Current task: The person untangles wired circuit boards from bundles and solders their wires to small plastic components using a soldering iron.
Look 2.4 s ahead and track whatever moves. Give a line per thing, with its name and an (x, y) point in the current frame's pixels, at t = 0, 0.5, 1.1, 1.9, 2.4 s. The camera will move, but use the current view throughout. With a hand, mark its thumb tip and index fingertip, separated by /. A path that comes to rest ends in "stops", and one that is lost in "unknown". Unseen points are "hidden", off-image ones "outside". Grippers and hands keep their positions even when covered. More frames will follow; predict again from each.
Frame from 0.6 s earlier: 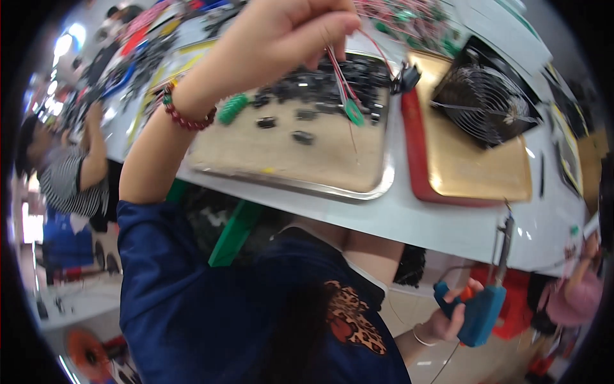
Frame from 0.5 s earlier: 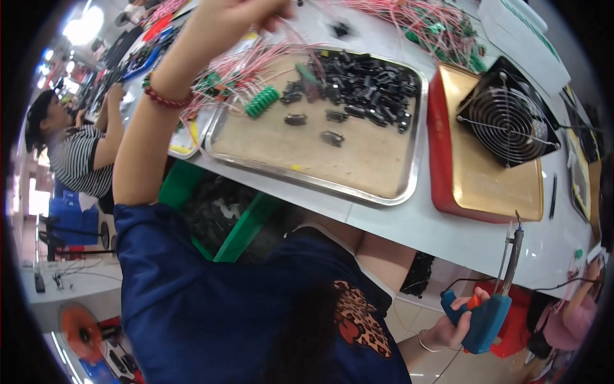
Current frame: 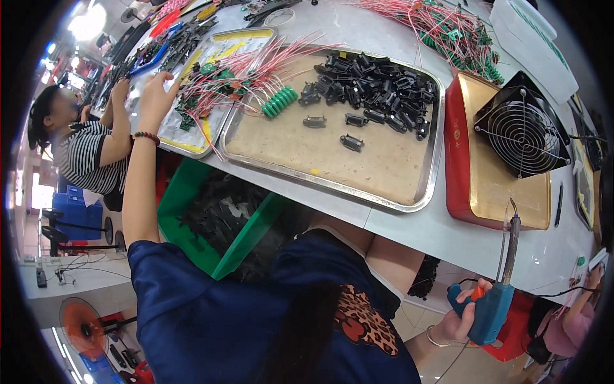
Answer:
blue soldering gun: (492, 303) (490, 314) (487, 321) stops
small black plastic component: (315, 122) (394, 147) (476, 185) (469, 185) (469, 185)
left hand: (174, 76)/(172, 73) (342, 129)/(347, 108) (473, 191)/(487, 177) (371, 141)/(380, 129) (344, 145)/(345, 133)
right hand: (470, 305)/(489, 284) (466, 312)/(489, 290) (466, 319)/(489, 299) stops

